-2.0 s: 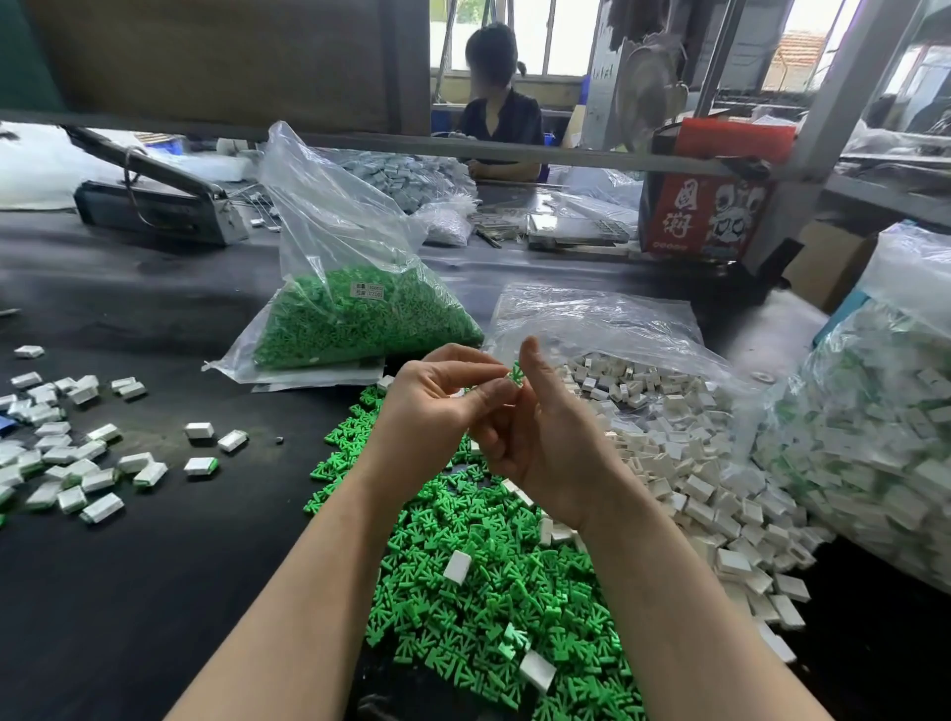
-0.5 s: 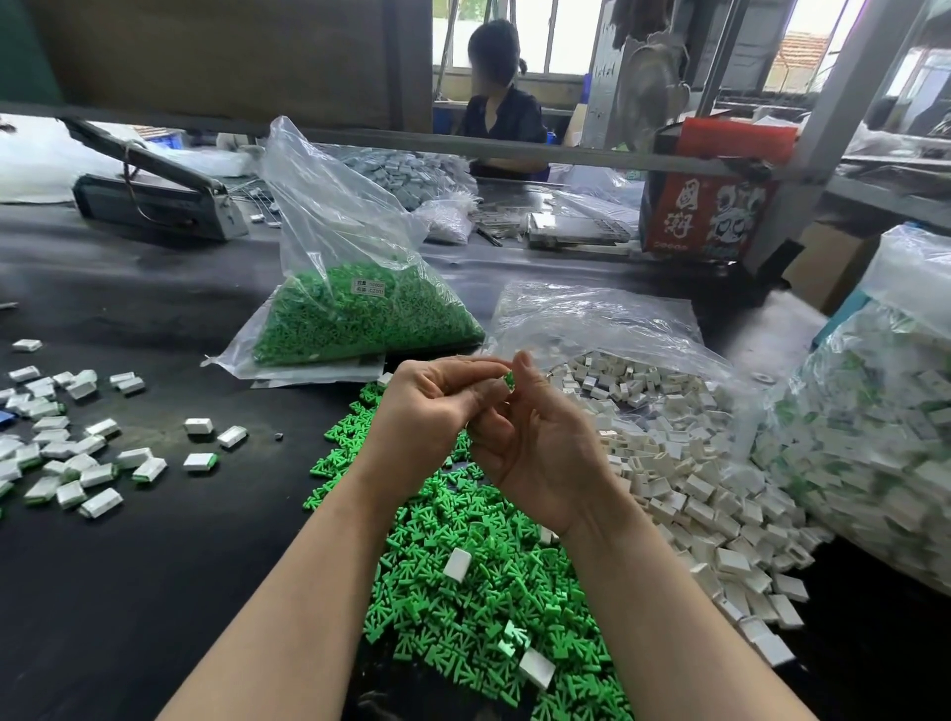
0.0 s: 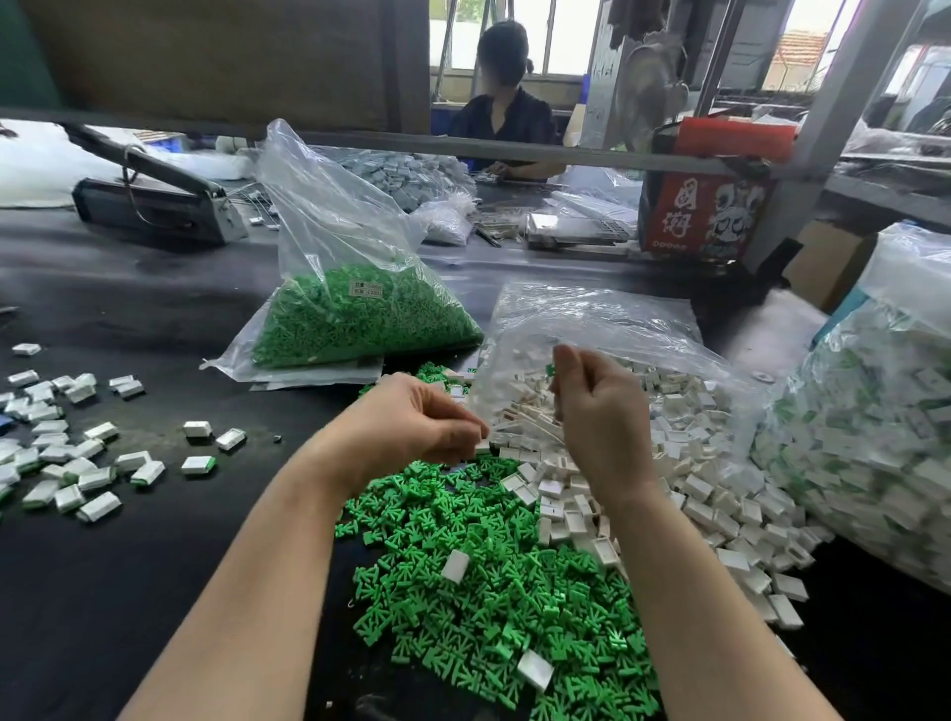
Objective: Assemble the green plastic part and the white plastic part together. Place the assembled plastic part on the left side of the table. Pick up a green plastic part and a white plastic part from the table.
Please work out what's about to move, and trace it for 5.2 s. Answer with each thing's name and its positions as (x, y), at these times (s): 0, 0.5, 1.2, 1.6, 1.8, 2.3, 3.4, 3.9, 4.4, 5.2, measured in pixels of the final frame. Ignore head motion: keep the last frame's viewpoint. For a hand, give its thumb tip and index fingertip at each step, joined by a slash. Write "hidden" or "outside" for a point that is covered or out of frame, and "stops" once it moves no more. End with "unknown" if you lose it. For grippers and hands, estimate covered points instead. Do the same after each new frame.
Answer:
small green plastic clip: hidden hidden hidden (531, 364) (526, 355) (525, 356) (507, 371) (516, 374) (521, 375) (521, 384)
white rectangular plastic housing: hidden hidden hidden (494, 363) (484, 355) (492, 359) (497, 372) (502, 377) (508, 383) hidden
left hand: (482, 436)/(489, 435) (512, 462)/(507, 462) (525, 483)/(514, 482) (494, 372)/(502, 355) (482, 361)/(491, 344) (501, 368)/(505, 346) (504, 378)/(502, 368) (508, 379)/(511, 373) (515, 390)/(514, 388) (515, 388)/(515, 386)
right hand: (557, 348)/(548, 392) (552, 376)/(546, 388) (544, 383)/(543, 384) (540, 371)/(525, 354) (533, 361)/(521, 338) (534, 357)/(530, 339) (509, 371)/(512, 363) (521, 369)/(505, 382) (522, 358)/(465, 405) (520, 367)/(466, 386)

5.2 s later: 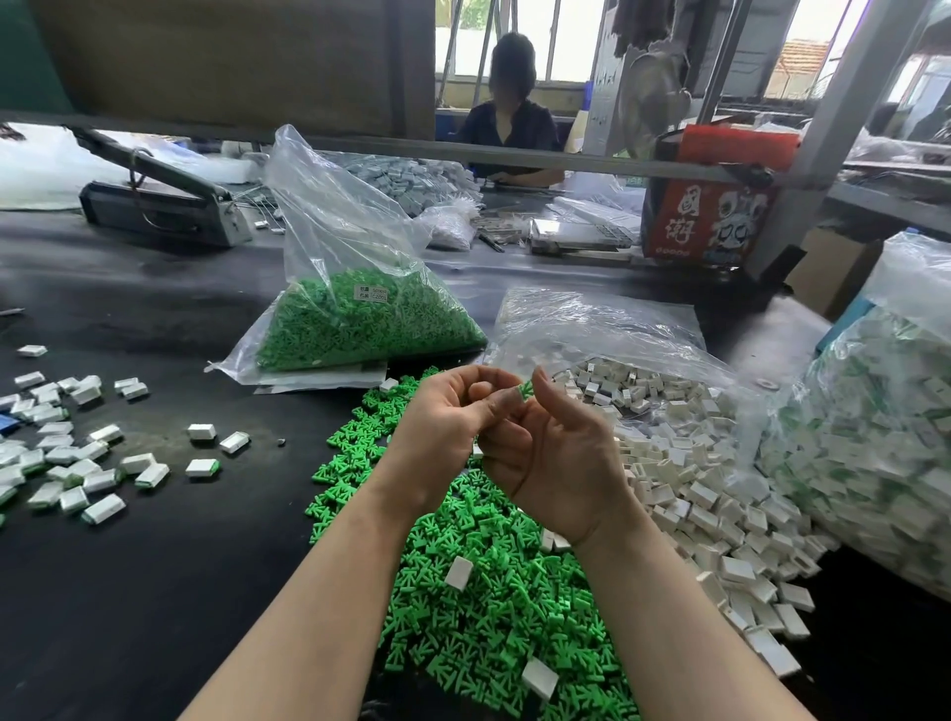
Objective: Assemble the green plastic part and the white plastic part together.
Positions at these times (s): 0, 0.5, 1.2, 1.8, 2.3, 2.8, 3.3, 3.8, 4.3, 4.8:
small green plastic clip: (526, 389) (523, 390) (526, 382) (528, 375) (526, 375) hidden hidden hidden (517, 408) hidden
left hand: (520, 394)/(521, 392) (519, 394)/(521, 389) (506, 386)/(520, 406) (516, 377)/(535, 416) (512, 385)/(529, 413) (506, 390)/(534, 426) (501, 399)/(511, 429) (505, 401)/(519, 430) (489, 404)/(488, 434) (424, 383)/(428, 417)
right hand: (526, 373)/(472, 391) (523, 372)/(464, 390) (518, 373)/(515, 416) (539, 357)/(521, 403) (541, 359)/(534, 406) (517, 382)/(518, 422) (510, 390)/(515, 429) (506, 393)/(504, 433) (518, 397)/(528, 434) (438, 567)/(429, 568)

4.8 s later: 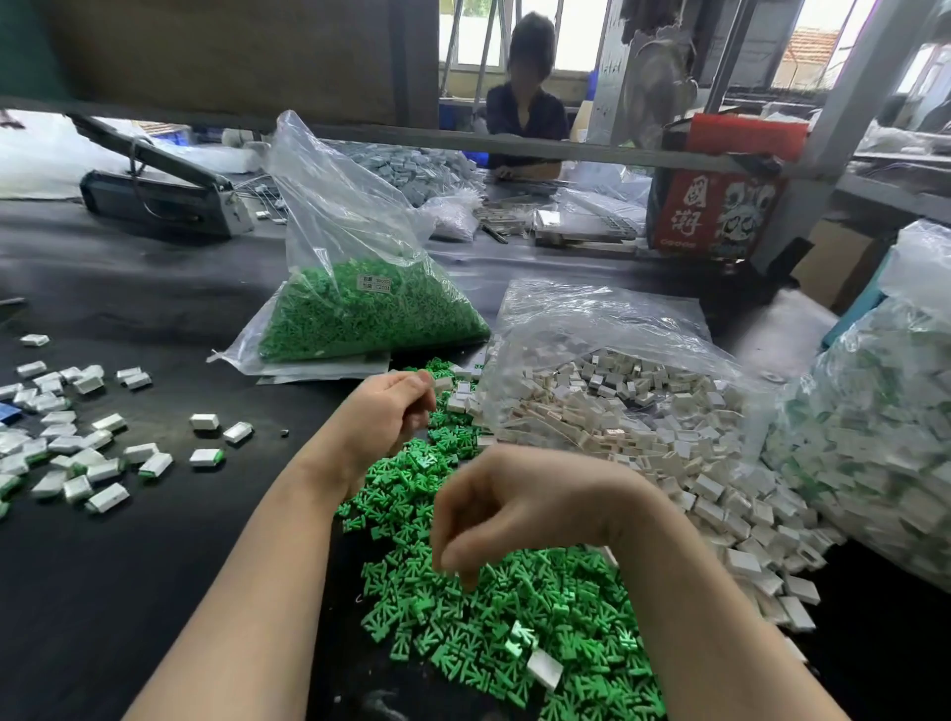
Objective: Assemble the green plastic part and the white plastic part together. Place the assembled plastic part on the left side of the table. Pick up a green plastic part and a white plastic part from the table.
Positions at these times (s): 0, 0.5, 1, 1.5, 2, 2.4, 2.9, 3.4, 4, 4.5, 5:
small green plastic clip: hidden hidden hidden (501, 412) (508, 381) (502, 380) (522, 362) (513, 380) (510, 382) stops
left hand: (428, 374)/(433, 408) (435, 374)/(442, 409) (449, 374)/(458, 413) (464, 383)/(481, 417) (480, 380)/(498, 411) (495, 380)/(514, 399) (491, 362)/(512, 384) (487, 371)/(489, 405) (490, 391)/(500, 417) (510, 393)/(532, 412) (503, 382)/(517, 407)
right hand: (442, 558)/(434, 559) (438, 513)/(447, 490) (472, 464)/(474, 465) (506, 411)/(497, 403) (514, 381)/(507, 384) (508, 383)/(508, 380) (509, 379)/(518, 372) (513, 396)/(525, 395) (514, 373)/(512, 382) (509, 379)/(515, 397) (512, 371)/(502, 389)

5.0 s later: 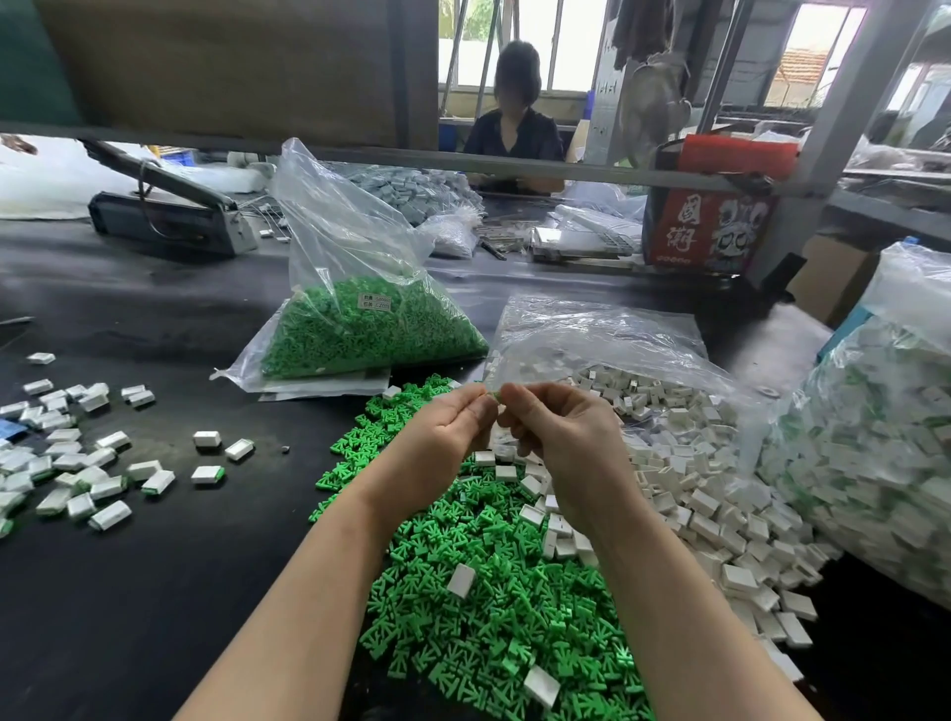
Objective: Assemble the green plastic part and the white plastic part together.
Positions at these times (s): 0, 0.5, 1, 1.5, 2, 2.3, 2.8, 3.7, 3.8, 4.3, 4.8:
left hand: (500, 399)/(513, 424) (493, 388)/(513, 411) (491, 397)/(502, 421) (495, 397)/(498, 422) (496, 409)/(497, 430) (496, 409)/(500, 429) (497, 418)/(490, 445) (504, 433)/(526, 441) (504, 432)/(525, 439) (500, 423)/(500, 447) (493, 430)/(500, 447)
right hand: (509, 388)/(499, 406) (511, 389)/(491, 398) (515, 389)/(509, 399) (511, 392)/(505, 401) (509, 397)/(511, 415) (501, 397)/(513, 435) (502, 406)/(520, 444) (496, 424)/(511, 464) (492, 423)/(500, 462) (492, 416)/(507, 450) (509, 436)/(492, 416)

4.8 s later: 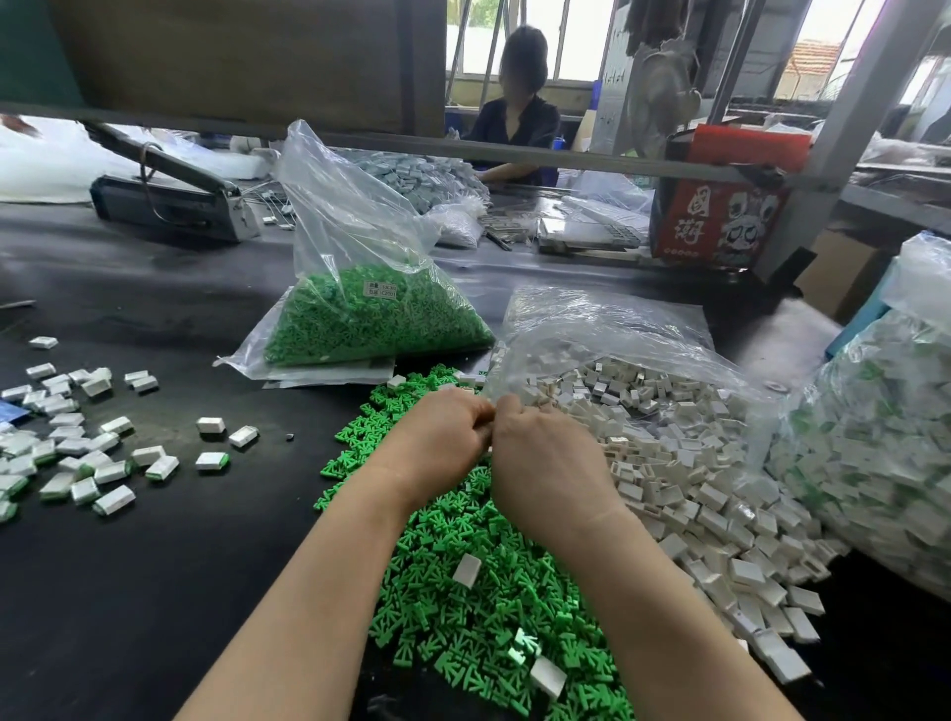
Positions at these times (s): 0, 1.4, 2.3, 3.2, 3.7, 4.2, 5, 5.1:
left hand: (500, 421)/(507, 438) (522, 380)/(526, 383) (530, 394)/(537, 383) (522, 403)/(520, 395) (516, 404)/(515, 394) (516, 408)/(517, 397) (514, 404)/(517, 395) (514, 400)/(519, 391)
right hand: (517, 427)/(500, 407) (530, 368)/(497, 401) (525, 393)/(500, 388) (509, 404)/(490, 403) (505, 408)/(487, 409) (504, 406)/(484, 410) (503, 403)/(487, 408) (514, 392)/(492, 401)

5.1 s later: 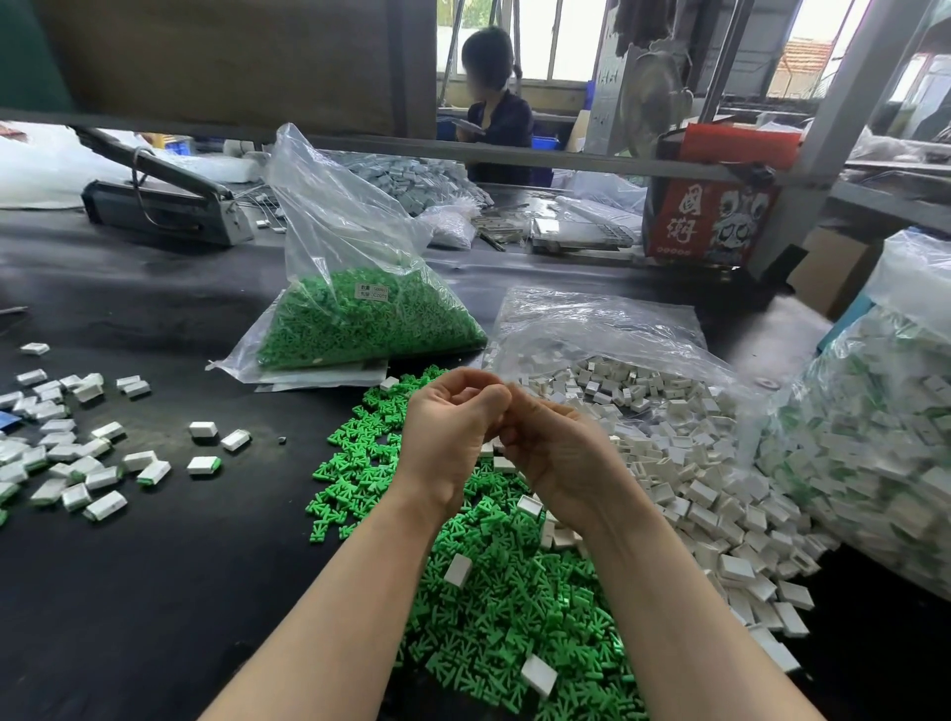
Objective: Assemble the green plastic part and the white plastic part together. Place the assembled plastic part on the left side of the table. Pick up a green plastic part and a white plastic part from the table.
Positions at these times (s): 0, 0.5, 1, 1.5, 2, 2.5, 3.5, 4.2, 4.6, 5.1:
white rectangular plastic housing: hidden hidden hidden (259, 409) (228, 423) (191, 440) stops
small green plastic clip: hidden (511, 372) (509, 372) (388, 400) (288, 424) (203, 444) stops
white rectangular plastic housing: (504, 462) (504, 462) (504, 462) (504, 462) (502, 461) (492, 437) (469, 379) (465, 398) (465, 396) (484, 380)
small green plastic clip: hidden hidden hidden hidden hidden hidden hidden hidden (510, 404) (508, 382)
left hand: (504, 400)/(508, 391) (507, 380)/(511, 373) (507, 379)/(513, 374) (266, 405)/(272, 399) (238, 405)/(261, 387) (516, 426)/(502, 418) (472, 395)/(470, 361) (460, 390)/(475, 393) (480, 394)/(471, 381) (477, 390)/(482, 371)
right hand: (503, 392)/(481, 401) (506, 393)/(488, 395) (504, 391)/(483, 394) (517, 406)/(502, 419) (506, 439)/(501, 442) (510, 428)/(512, 421) (465, 485)/(455, 472) (479, 447)/(483, 464) (504, 409)/(510, 395) (515, 387)/(518, 369)

